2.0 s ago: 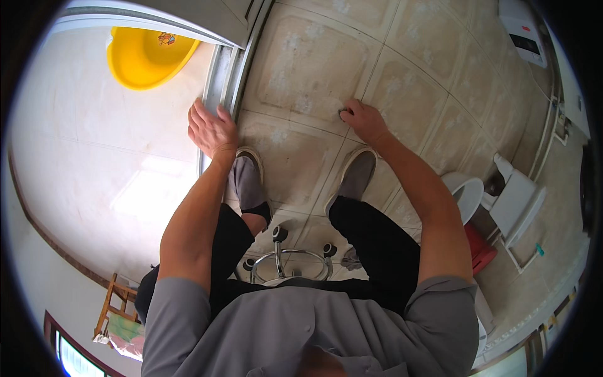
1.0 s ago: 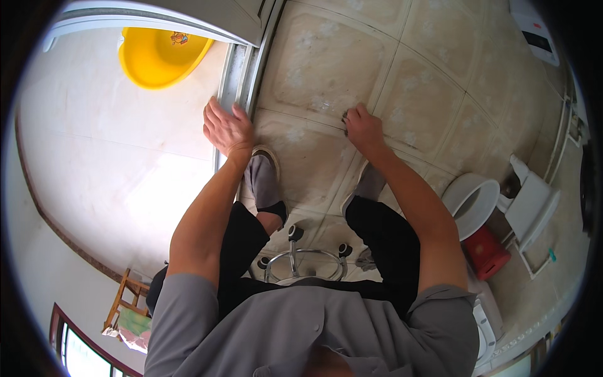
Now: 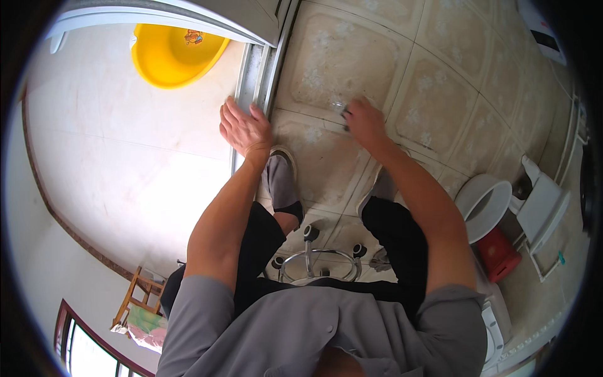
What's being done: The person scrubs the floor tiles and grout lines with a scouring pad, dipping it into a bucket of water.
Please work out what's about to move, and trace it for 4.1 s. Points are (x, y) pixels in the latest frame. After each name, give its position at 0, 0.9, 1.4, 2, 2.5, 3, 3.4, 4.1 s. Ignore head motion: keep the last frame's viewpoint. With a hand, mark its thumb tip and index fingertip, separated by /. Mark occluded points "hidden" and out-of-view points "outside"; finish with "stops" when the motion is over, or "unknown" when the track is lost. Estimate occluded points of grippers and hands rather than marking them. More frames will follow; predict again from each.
dark scouring pad: (346, 116) (298, 110) (293, 75) (315, 27) (288, 94) (286, 98) (286, 87) (337, 62)
right hand: (343, 113)/(347, 109) (297, 101)/(303, 98) (295, 73)/(300, 71) (311, 33)/(315, 33) (289, 87)/(289, 85) (290, 99)/(290, 96) (290, 90)/(292, 89) (337, 66)/(344, 67)

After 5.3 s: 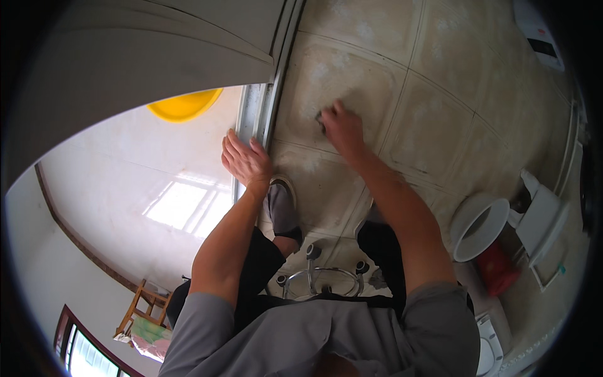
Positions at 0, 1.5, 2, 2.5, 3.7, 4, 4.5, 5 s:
dark scouring pad: (321, 121) (300, 60) (338, 68) (365, 64) (373, 142) (296, 119) (293, 130) (302, 134)
right hand: (325, 116)/(327, 115) (306, 62)/(308, 60) (343, 76)/(344, 74) (366, 72)/(369, 71) (369, 142)/(370, 140) (306, 124)/(308, 120) (299, 133)/(303, 130) (304, 142)/(307, 140)

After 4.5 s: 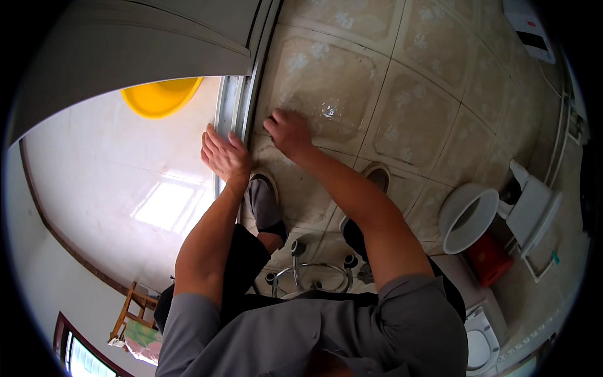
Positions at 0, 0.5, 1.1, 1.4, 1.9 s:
dark scouring pad: (269, 125) (279, 129) (304, 123) (365, 52) (403, 106)
right hand: (276, 128)/(280, 124) (281, 136)/(284, 135) (311, 125)/(313, 123) (365, 58)/(367, 58) (402, 110)/(408, 100)

